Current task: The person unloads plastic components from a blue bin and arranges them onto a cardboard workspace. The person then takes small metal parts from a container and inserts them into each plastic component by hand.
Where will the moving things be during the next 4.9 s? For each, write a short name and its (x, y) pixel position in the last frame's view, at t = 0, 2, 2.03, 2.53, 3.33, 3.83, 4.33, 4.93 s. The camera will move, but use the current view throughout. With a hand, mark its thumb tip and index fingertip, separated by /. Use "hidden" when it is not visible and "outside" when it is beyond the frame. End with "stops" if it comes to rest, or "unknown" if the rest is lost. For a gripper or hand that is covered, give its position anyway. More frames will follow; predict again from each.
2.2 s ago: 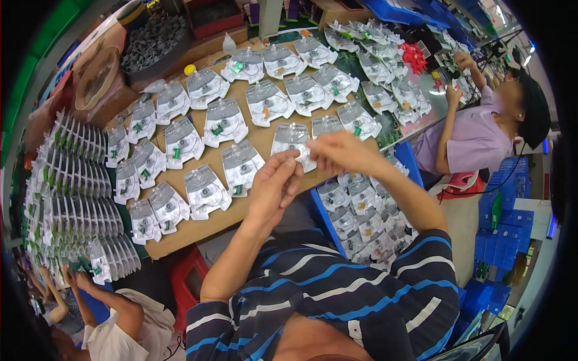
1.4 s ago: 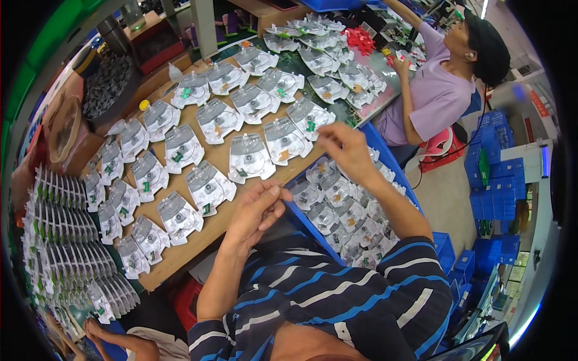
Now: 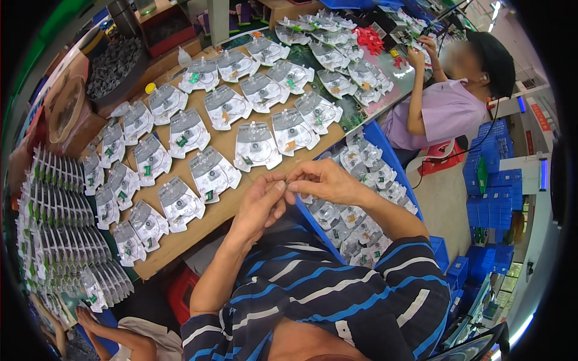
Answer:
bunch of small metal springs: (284, 184) (262, 171) (262, 170) (264, 163) (248, 166) (242, 167) (244, 158) (241, 151)
small metal spring: hidden (265, 175) (265, 175) (270, 87) hidden hidden hidden hidden
small metal spring: hidden hidden hidden hidden hidden hidden (247, 154) (239, 112)
left hand: (283, 181)/(286, 178) (257, 169)/(272, 164) (258, 168)/(272, 162) (260, 164)/(269, 161) (242, 166)/(254, 159) (249, 171)/(243, 155) (238, 153)/(250, 159) (234, 152)/(246, 147)
right hand: (295, 190)/(290, 184) (268, 175)/(267, 177) (270, 173)/(268, 175) (280, 95)/(275, 85) (272, 94)/(266, 80) (243, 163)/(258, 168) (255, 151)/(249, 144) (246, 109)/(245, 104)

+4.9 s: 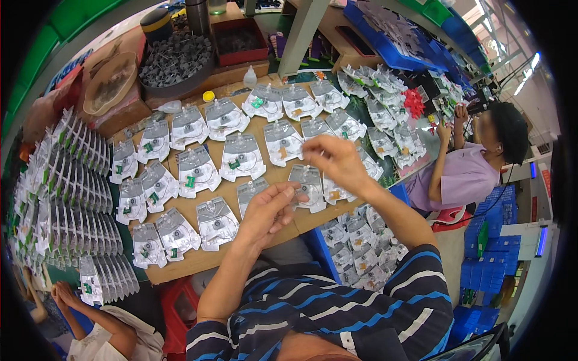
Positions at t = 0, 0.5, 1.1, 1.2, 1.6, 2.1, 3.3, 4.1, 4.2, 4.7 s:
bunch of small metal springs: (295, 190) (297, 203) (275, 197) (274, 196) (281, 202) (283, 201) (271, 207) (271, 213) stops
small metal spring: (302, 152) (306, 105) hidden hidden hidden hidden hidden hidden hidden hidden
small metal spring: hidden hidden hidden hidden hidden (289, 198) (271, 104) stops
left hand: (290, 189)/(299, 186) (291, 203)/(299, 198) (277, 199)/(279, 191) (280, 202)/(274, 191) (288, 209)/(281, 196) (285, 200)/(286, 199) (268, 207)/(277, 204) (270, 213)/(279, 212) stops
right hand: (310, 151)/(308, 146) (308, 106)/(311, 105) (304, 105)/(313, 105) (291, 147)/(301, 154) (289, 198)/(297, 203) (293, 199)/(289, 191) (273, 105)/(282, 105) stops

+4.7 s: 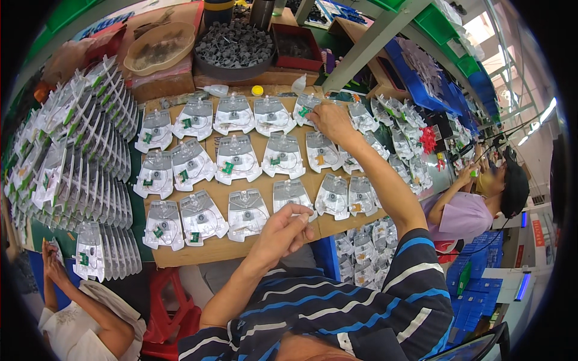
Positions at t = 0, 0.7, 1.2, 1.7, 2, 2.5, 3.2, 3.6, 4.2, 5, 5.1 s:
bunch of small metal springs: (305, 216) (300, 207) (319, 227) (318, 227) (318, 233) (328, 234) (325, 239) (318, 235) (294, 240) (286, 242) (287, 242)
small metal spring: hidden (323, 206) (324, 154) (318, 155) hidden hidden hidden hidden hidden hidden hidden
small metal spring: hidden hidden hidden hidden hidden (333, 233) (332, 203) hidden hidden hidden hidden
left hand: (305, 215)/(311, 216) (305, 206)/(307, 207) (319, 226)/(321, 223) (320, 229)/(325, 227) (322, 233)/(323, 228) (330, 235)/(330, 230) (326, 240)/(329, 236) (318, 236)/(324, 235) (292, 236)/(301, 236) (292, 249)/(280, 205) (292, 251)/(281, 206)
right hand: (309, 115)/(318, 117) (331, 208)/(331, 202) (328, 156)/(330, 153) (320, 156)/(328, 157) (330, 161)/(338, 164) (339, 234)/(337, 239) (334, 207)/(337, 206) (339, 213)/(342, 208) (313, 230)/(312, 223) (294, 248)/(295, 239) (295, 250)/(295, 240)

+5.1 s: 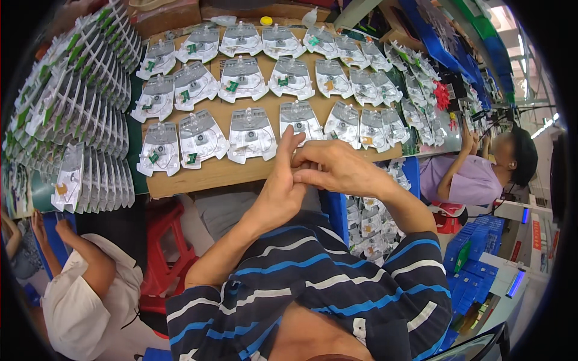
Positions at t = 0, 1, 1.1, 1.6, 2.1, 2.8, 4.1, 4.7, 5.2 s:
bunch of small metal springs: (294, 168) (298, 132) (296, 134) (286, 143) (281, 146) (297, 143) (290, 142) (290, 144) (278, 140)
small metal spring: hidden (312, 117) (313, 102) (295, 85) hidden hidden hidden hidden hidden
small metal spring: hidden hidden hidden hidden hidden (303, 141) (290, 134) (289, 103) (289, 52)
left hand: (299, 180)/(290, 127) (296, 130)/(305, 132) (293, 131)/(303, 132) (286, 143)/(299, 133) (286, 143)/(279, 120) (297, 140)/(306, 142) (294, 147)/(295, 149) (292, 143)/(294, 146) (275, 138)/(281, 138)
right hand: (303, 174)/(303, 165) (318, 120)/(316, 113) (316, 106)/(315, 101) (299, 88)/(301, 83) (299, 100)/(304, 96) (315, 141)/(310, 133) (299, 136)/(296, 134) (298, 104)/(295, 98) (292, 51)/(296, 50)

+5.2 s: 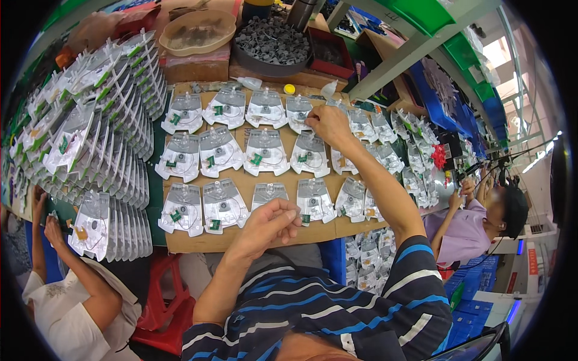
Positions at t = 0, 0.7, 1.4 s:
right hand: (309, 121)/(312, 119) (293, 191)/(308, 204) (302, 219)/(300, 213)

